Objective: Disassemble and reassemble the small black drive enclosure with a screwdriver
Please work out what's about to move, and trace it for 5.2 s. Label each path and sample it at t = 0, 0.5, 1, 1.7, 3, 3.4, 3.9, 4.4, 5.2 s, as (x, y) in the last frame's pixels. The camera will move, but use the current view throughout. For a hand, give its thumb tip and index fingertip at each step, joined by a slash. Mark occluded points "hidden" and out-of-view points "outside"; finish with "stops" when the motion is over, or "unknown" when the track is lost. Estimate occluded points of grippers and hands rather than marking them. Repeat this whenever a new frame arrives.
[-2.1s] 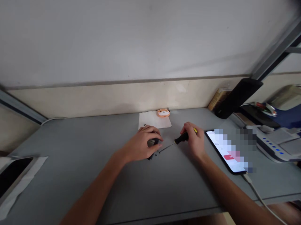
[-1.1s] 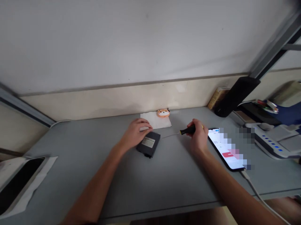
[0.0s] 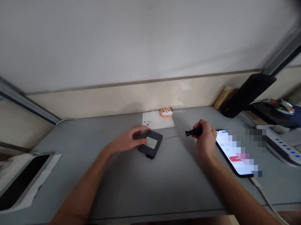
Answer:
black and yellow screwdriver: (193, 132) (195, 133) (197, 133) (193, 139) (172, 134) (186, 129) (174, 134) (174, 134) (168, 118)
black drive enclosure base with circuit board: (150, 144) (160, 152) (161, 144) (159, 145) stops
black enclosure cover with red lettering: (150, 146) (161, 154) (162, 147) (159, 142) (174, 143) (185, 139) (182, 142) stops
left hand: (148, 138)/(150, 131) (154, 167)/(160, 136) (160, 145)/(157, 142) (156, 139)/(156, 136) (149, 135)/(153, 135) (150, 136)/(154, 137) (163, 152)/(166, 138) (162, 151)/(161, 145) (161, 149)/(161, 145)
right hand: (200, 121)/(195, 128) (205, 121)/(198, 131) (208, 121)/(200, 129) (199, 126)/(195, 137) (172, 120)/(176, 133) (187, 114)/(187, 127) (177, 120)/(179, 133) (174, 120)/(177, 132) (171, 105)/(169, 112)

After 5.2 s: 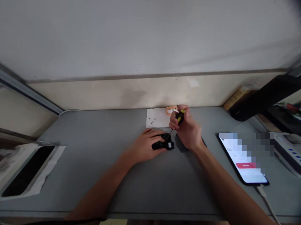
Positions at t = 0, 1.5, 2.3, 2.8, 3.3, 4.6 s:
right hand: (182, 106)/(179, 113) (188, 102)/(178, 116) (190, 103)/(183, 113) (188, 104)/(179, 112) (190, 102)/(181, 115) (191, 103)/(184, 115)

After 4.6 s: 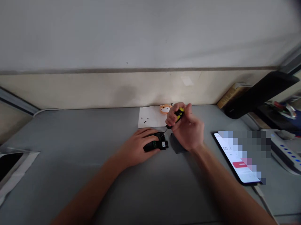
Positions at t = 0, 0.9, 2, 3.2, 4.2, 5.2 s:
left hand: (158, 148)/(160, 143) (159, 148)/(159, 143) (158, 148)/(158, 143) (158, 147)/(158, 143) (158, 147)/(158, 143) (159, 148)/(161, 134)
right hand: (187, 98)/(179, 112) (178, 102)/(176, 111) (177, 102)/(172, 111) (181, 101)/(176, 111) (187, 100)/(175, 111) (182, 105)/(173, 118)

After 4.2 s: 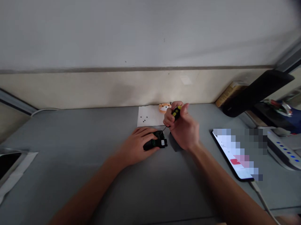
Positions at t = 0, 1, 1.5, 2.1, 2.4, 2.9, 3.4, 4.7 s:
left hand: (157, 146)/(157, 142) (158, 146)/(160, 133) stops
right hand: (185, 98)/(174, 109) (180, 103)/(171, 115) (179, 102)/(170, 116) stops

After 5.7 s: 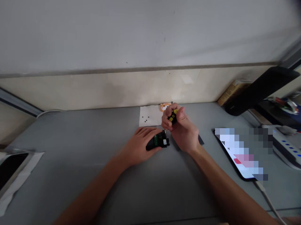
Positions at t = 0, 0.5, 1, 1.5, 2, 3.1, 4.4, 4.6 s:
black and yellow screwdriver: (172, 117) (172, 118) (173, 118) (174, 117) (173, 118) (181, 115) (164, 108) (150, 113)
left hand: (160, 146)/(162, 131) (160, 146)/(163, 131) (160, 146)/(163, 132) (160, 146)/(163, 131) (160, 146)/(163, 131) (157, 138)/(158, 139) (146, 128)/(145, 135) (146, 128)/(146, 135)
right hand: (180, 103)/(171, 116) (179, 101)/(171, 116) (182, 100)/(172, 116) (186, 98)/(174, 115) (182, 102)/(173, 116) (198, 91)/(186, 111) (175, 88)/(168, 106) (153, 96)/(150, 110)

